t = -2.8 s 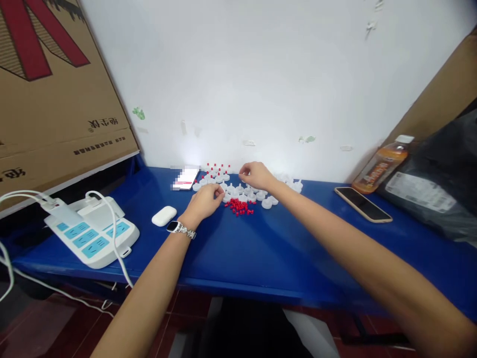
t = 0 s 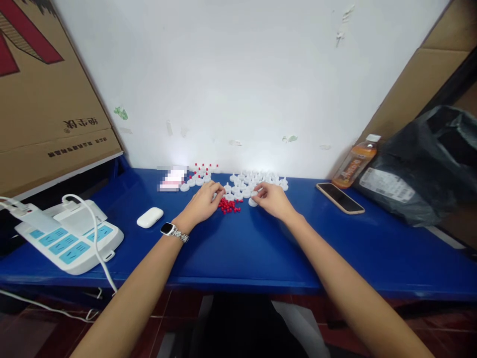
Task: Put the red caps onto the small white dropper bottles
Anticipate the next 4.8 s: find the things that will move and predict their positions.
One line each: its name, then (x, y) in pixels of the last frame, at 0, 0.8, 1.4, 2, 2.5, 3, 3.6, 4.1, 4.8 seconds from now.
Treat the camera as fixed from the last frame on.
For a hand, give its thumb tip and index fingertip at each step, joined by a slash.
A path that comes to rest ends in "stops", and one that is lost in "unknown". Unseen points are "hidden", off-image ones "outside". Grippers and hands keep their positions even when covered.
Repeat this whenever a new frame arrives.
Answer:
white dropper tip: hidden hidden (233, 191) (252, 195) (246, 207) (248, 188) (206, 178) hidden hidden
left hand: (224, 193)/(224, 196) (210, 187)/(211, 191) (228, 187)/(226, 191) (222, 182)/(220, 193) (227, 197)/(227, 193) (213, 192)/(213, 194) (203, 193)/(202, 197) (218, 186)/(217, 192) (236, 190)/(233, 201)
right hand: (255, 198)/(254, 194) (216, 168)/(220, 166) (233, 188)/(231, 188) (248, 193)/(247, 194) (248, 206)/(247, 207) (247, 188)/(247, 188) (207, 176)/(207, 175) (228, 181)/(225, 178) (241, 196)/(236, 197)

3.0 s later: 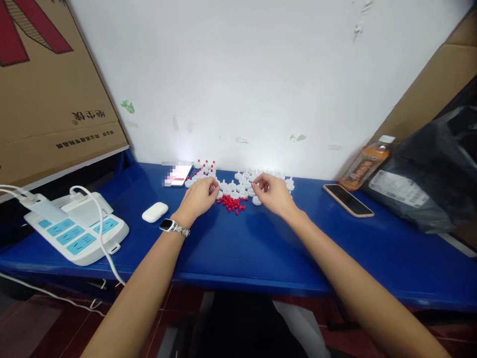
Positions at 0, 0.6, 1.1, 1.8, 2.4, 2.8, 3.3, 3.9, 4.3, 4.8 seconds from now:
white dropper tip: (254, 186) (211, 174) hidden hidden hidden hidden hidden hidden hidden hidden
left hand: (218, 189)/(218, 190) (207, 189)/(206, 193) (224, 183)/(222, 189) (242, 187)/(239, 198) (235, 195)/(233, 194) (229, 192)/(227, 195) (210, 188)/(209, 193) (212, 188)/(212, 193) (210, 187)/(210, 193) (236, 188)/(231, 197)
right hand: (253, 186)/(252, 186) (212, 172)/(212, 172) (234, 178)/(230, 175) (247, 194)/(242, 195) (254, 200)/(253, 200) (259, 199)/(256, 195) (226, 173)/(226, 173) (212, 171)/(214, 169) (214, 164)/(214, 164) (240, 196)/(237, 196)

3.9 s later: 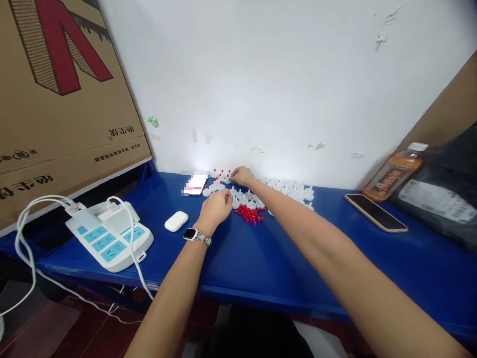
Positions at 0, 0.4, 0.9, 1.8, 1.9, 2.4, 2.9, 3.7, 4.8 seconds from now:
white dropper tip: hidden hidden (263, 205) (262, 203) (266, 209) (266, 203) (269, 212) (269, 208) hidden
left hand: (231, 197)/(231, 202) (230, 197)/(229, 202) (257, 198)/(252, 207) (259, 191)/(254, 204) (262, 194)/(256, 207) (260, 189)/(255, 203) (262, 195)/(256, 208) (266, 197)/(259, 211) (251, 190)/(245, 204)
right hand: (229, 179)/(231, 178) (232, 173)/(232, 173) (261, 207)/(258, 207) (260, 202)/(261, 203) (262, 206)/(264, 206) (266, 200)/(260, 201) (267, 211)/(268, 210) (270, 206)/(268, 209) (275, 212)/(278, 212)

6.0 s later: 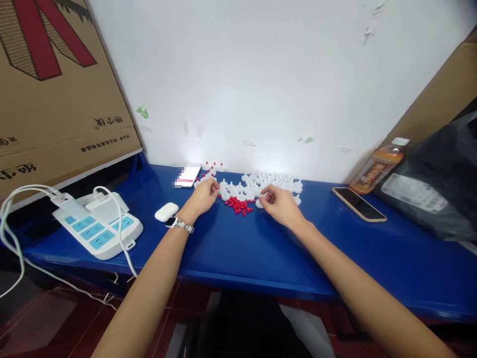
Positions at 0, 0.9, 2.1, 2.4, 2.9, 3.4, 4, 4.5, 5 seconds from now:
left hand: (219, 191)/(220, 190) (217, 174)/(217, 175) (236, 181)/(233, 189) (243, 195)/(243, 195) (235, 189)/(234, 193) (233, 189)/(233, 193) (211, 171)/(206, 167) (212, 168)/(212, 167) (225, 160)/(229, 164)
right hand: (261, 199)/(261, 197) (242, 188)/(242, 193) (256, 190)/(256, 188) (255, 195)/(252, 195) (257, 203)/(256, 203) (260, 207)/(259, 208) (222, 165)/(217, 162) (211, 168)/(207, 168) (233, 165)/(226, 165)

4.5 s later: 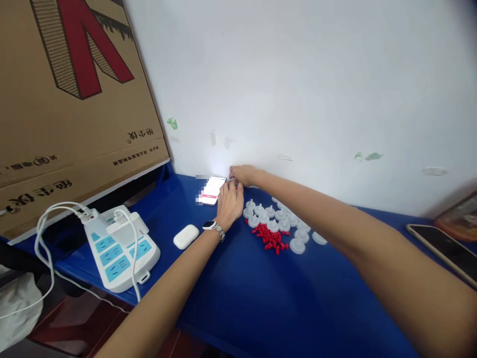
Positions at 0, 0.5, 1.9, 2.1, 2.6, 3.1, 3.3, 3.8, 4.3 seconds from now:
white dropper tip: hidden hidden (286, 206) (291, 226) (288, 229) (295, 229) (258, 209) hidden hidden
left hand: (240, 185)/(239, 182) (255, 176)/(258, 180) (275, 207)/(276, 209) (291, 226)/(285, 231) (284, 217)/(275, 231) (290, 215)/(276, 232) (265, 198)/(257, 218) (278, 231)/(274, 226) (253, 216)/(252, 221)
right hand: (237, 182)/(232, 181) (263, 180)/(254, 180) (297, 210)/(285, 202) (290, 233)/(279, 215) (285, 239)/(281, 226) (289, 236)/(289, 234) (312, 221)/(310, 231) (303, 216)/(301, 214) (270, 197)/(269, 201)

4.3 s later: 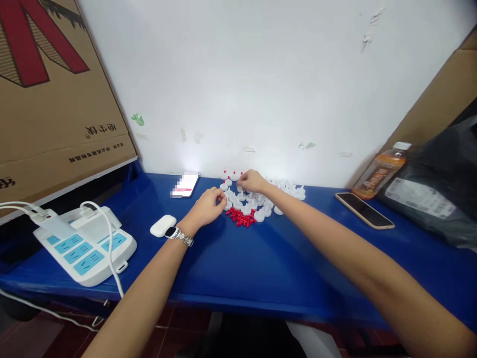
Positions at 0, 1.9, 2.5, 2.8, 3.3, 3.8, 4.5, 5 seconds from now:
white dropper tip: hidden hidden hidden hidden (227, 181) (229, 176) (246, 188) (221, 185)
right hand: (240, 184)/(239, 187) (253, 192)/(257, 203) (245, 206)/(247, 212) (249, 198)/(251, 206) (229, 176)/(229, 175) (235, 171)/(234, 173) (257, 180)/(259, 197) (246, 206)/(245, 204)

